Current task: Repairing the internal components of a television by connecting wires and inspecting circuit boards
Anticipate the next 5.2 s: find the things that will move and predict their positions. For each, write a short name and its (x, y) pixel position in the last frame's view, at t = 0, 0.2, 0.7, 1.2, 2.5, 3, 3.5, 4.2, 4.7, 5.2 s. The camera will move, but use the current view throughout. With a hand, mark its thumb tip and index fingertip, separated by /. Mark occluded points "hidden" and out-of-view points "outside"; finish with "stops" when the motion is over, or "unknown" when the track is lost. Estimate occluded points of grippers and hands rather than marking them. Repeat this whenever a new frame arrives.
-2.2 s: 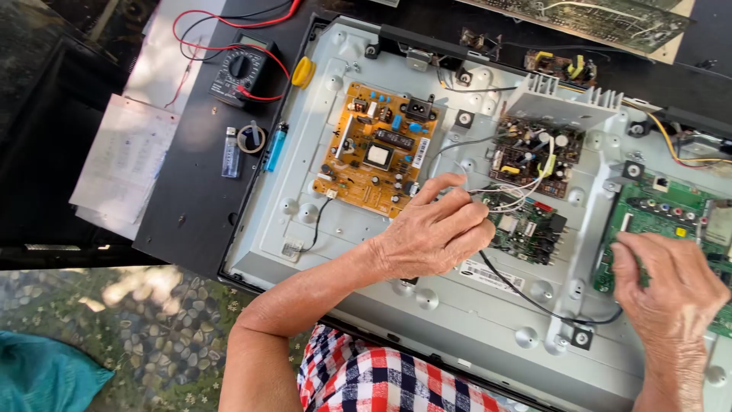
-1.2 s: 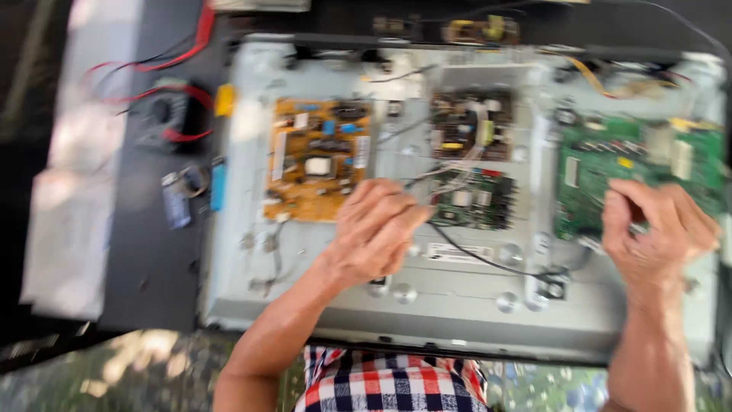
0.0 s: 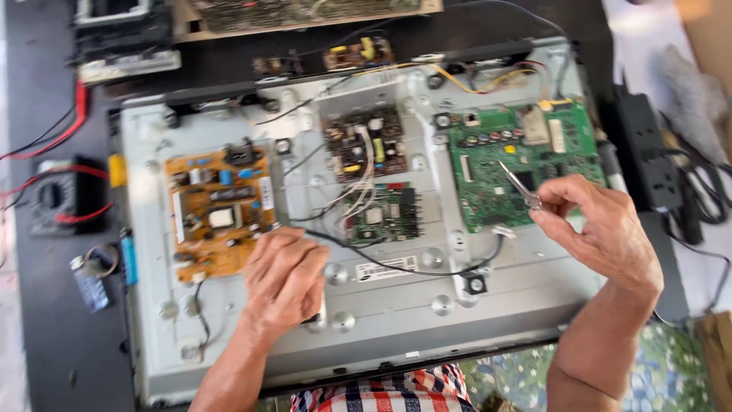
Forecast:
clear-handled tester screwdriver: (528, 196) (513, 204) (539, 176) (577, 162) (496, 229) (519, 241) (455, 262) (478, 256) (452, 254) (457, 228)
translucent purple lighter: (89, 284) (89, 284) (89, 284) (89, 284) (89, 284) (89, 284) (89, 284) (89, 284) (81, 278) outside
left hand: (316, 264)/(328, 252) (299, 268)/(317, 257) (289, 270)/(313, 259) (299, 267)/(319, 262) unknown
right hand: (539, 213)/(548, 204) (525, 207)/(525, 195) (551, 185)/(562, 174) (592, 186)/(598, 173) (524, 245)/(521, 218) (529, 257)/(541, 238) (490, 271)/(461, 270) (488, 266)/(491, 267) (460, 298)/(460, 266) (464, 304)/(462, 243)

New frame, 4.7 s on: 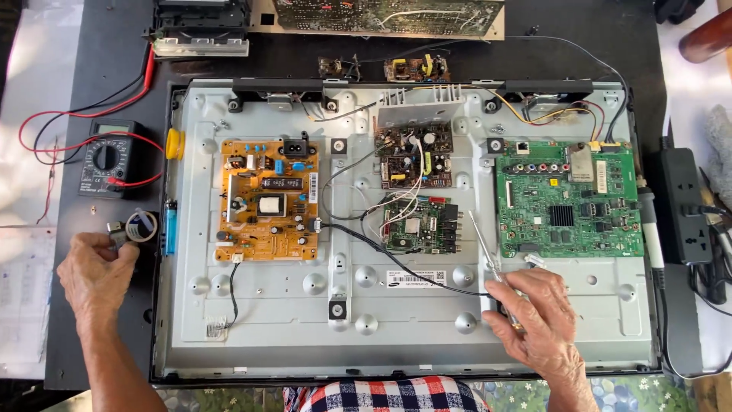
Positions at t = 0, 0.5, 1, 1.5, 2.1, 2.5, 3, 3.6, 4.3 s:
clear-handled tester screwdriver: (493, 269) (503, 246) (477, 240) (484, 252) stops
translucent purple lighter: (117, 237) (47, 241) (306, 205) (376, 164) (372, 164) (361, 158) (357, 170) (371, 191) (379, 209)
thin wire with black sleeve: (349, 217) (349, 217) (349, 217) (349, 217) (349, 217) (349, 217) (385, 167) (398, 199) (393, 214)
left hand: (125, 250)/(111, 245) (66, 253)/(67, 243) (334, 198)/(325, 193) (368, 176)/(363, 162) (368, 180)/(364, 157) (364, 169)/(360, 151) (368, 184)/(377, 187) (390, 210)/(383, 216) (373, 224)/(372, 204)
right hand: (487, 314)/(491, 283) (493, 320)/(497, 261) (462, 294)/(471, 250) (450, 151)/(442, 146) (435, 124)/(423, 123) (412, 183)/(403, 180) (410, 159)/(408, 164) (399, 194)/(398, 190) (398, 199)/(404, 200)

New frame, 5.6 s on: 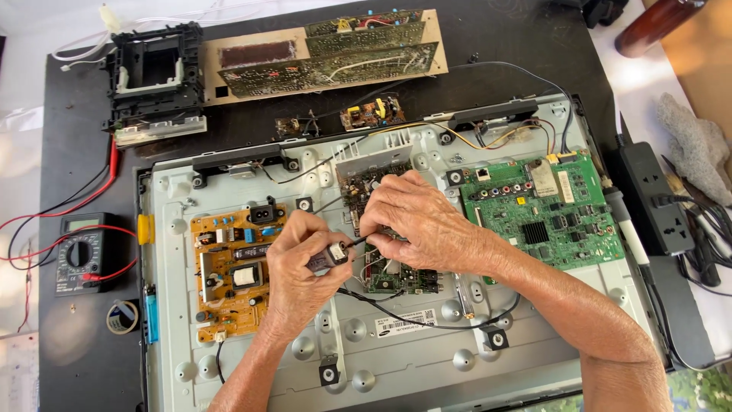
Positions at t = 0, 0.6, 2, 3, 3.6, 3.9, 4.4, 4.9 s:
translucent purple lighter: (327, 257) (325, 256) (305, 246) (324, 244) (350, 232) (351, 235) (345, 237) (327, 244)
thin wire with black sleeve: (358, 240) (351, 240) (334, 234) (348, 235) hidden hidden hidden (349, 232)
left hand: (346, 248)/(347, 244) (347, 241)/(339, 246) (331, 237)/(324, 236) (343, 241)/(326, 253) (349, 243)/(342, 231) (348, 247)/(336, 236) (342, 248)/(334, 240) (334, 247)/(334, 236)
right hand: (361, 234)/(372, 237) (379, 213)/(380, 225) (542, 308)/(536, 297) (532, 270)/(526, 266) (481, 271)/(470, 253) (338, 324)/(326, 313) (344, 312)/(329, 303) (527, 249)/(530, 244)

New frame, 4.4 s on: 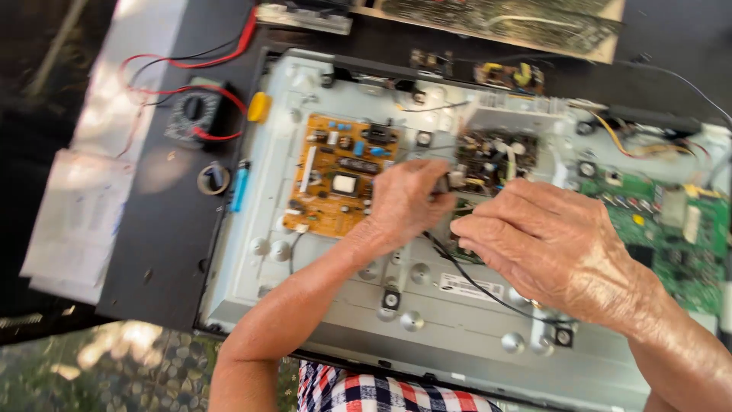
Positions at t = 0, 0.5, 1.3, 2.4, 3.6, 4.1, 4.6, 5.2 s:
clear-handled tester screwdriver: (547, 269) (547, 269) (547, 269) (558, 228) (522, 192) (534, 203) (527, 220) (525, 220)
translucent purple lighter: (447, 183) (430, 182) (428, 181) (436, 184) (431, 187) (431, 186) (436, 195) (449, 205)
thin wire with black sleeve: hidden (455, 180) (453, 181) (472, 190) (466, 199) (467, 199) (480, 206) (488, 210)
left hand: (439, 193)/(435, 182) (435, 188)/(439, 177) (439, 185)/(436, 184) (461, 203)/(463, 190) (455, 211)/(453, 199) (458, 210)/(454, 199) (464, 215)/(463, 208) (480, 226)/(473, 220)
right hand: (463, 241)/(460, 225) (682, 252)/(687, 249) (565, 281)/(573, 283) (568, 246)/(561, 224) (533, 207)/(516, 196) (538, 208)/(525, 185) (513, 209)/(507, 198) (510, 214)/(510, 207)

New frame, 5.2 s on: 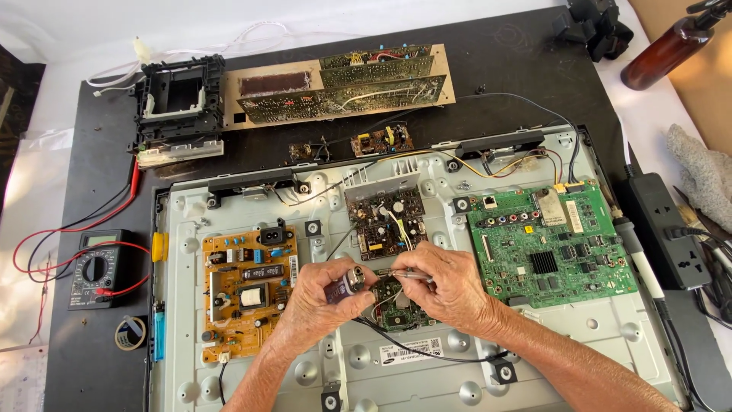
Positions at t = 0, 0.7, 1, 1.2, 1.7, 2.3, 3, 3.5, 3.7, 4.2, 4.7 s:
clear-handled tester screwdriver: (414, 275) (402, 292) (393, 298) (392, 298) (393, 298) (419, 276) (411, 278) (413, 282) (414, 284) (400, 279) (408, 271)
translucent purple lighter: (344, 285) (340, 272) (337, 272) (336, 272) (337, 272) (339, 275) (343, 277) (346, 282) (344, 281) (340, 281) (339, 275)
left hand: (375, 296)/(374, 289) (367, 289)/(365, 280) (365, 290)/(362, 280) (364, 289)/(362, 279) (365, 289)/(363, 278) (366, 289)/(368, 278) (367, 292)/(373, 283) (372, 293)/(376, 289) (371, 290)/(375, 286) (367, 286)/(370, 288) (366, 282)/(368, 282)
right hand: (403, 272)/(397, 267) (404, 298)/(389, 270) (400, 306)/(383, 269) (400, 309)/(381, 268) (400, 306)/(381, 268) (426, 278)/(397, 265) (436, 271)/(400, 270) (436, 276)/(403, 275) (432, 273)/(402, 276) (427, 279)/(394, 277) (418, 282)/(398, 261)

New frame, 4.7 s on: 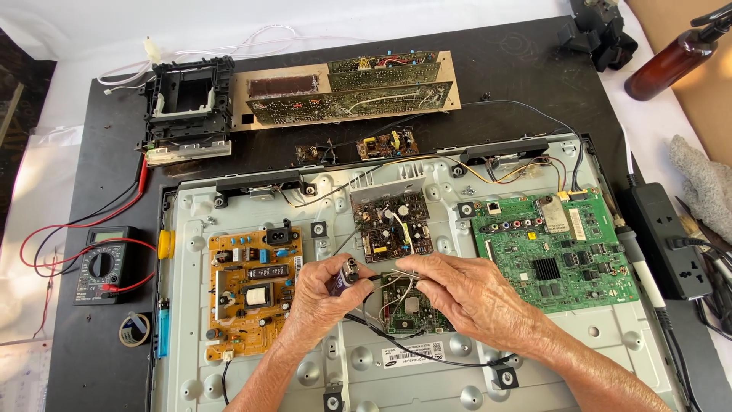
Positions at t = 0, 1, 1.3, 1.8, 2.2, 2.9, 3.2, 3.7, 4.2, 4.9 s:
clear-handled tester screwdriver: (412, 274) (403, 295) (428, 302) (478, 317) (526, 331) (497, 306) (478, 312) (471, 320) (592, 342) (611, 366)
translucent purple lighter: (342, 277) (353, 289) (350, 288) (340, 278) (332, 274) (326, 274) (326, 273) (326, 274) (321, 273) (319, 271)
thin wire with black sleeve: (376, 277) (380, 283) (379, 282) (370, 272) (363, 268) (356, 266) (356, 265) (356, 266) (352, 265) (349, 262)
left hand: (369, 284)/(371, 285) (371, 289)/(372, 285) (366, 289)/(370, 285) (363, 275)/(362, 278) (356, 274)/(354, 273) (351, 271)/(346, 275) (350, 272)/(346, 275) (349, 272)/(346, 275) (344, 270)/(343, 274) (343, 269)/(341, 272)
right hand: (421, 285)/(402, 264) (389, 281)/(390, 280) (392, 279)/(392, 280) (457, 251)/(434, 254) (527, 298)/(526, 298) (497, 267)/(517, 244) (464, 275)/(474, 244) (460, 280)/(458, 256) (582, 294)/(590, 263) (587, 320)/(622, 283)

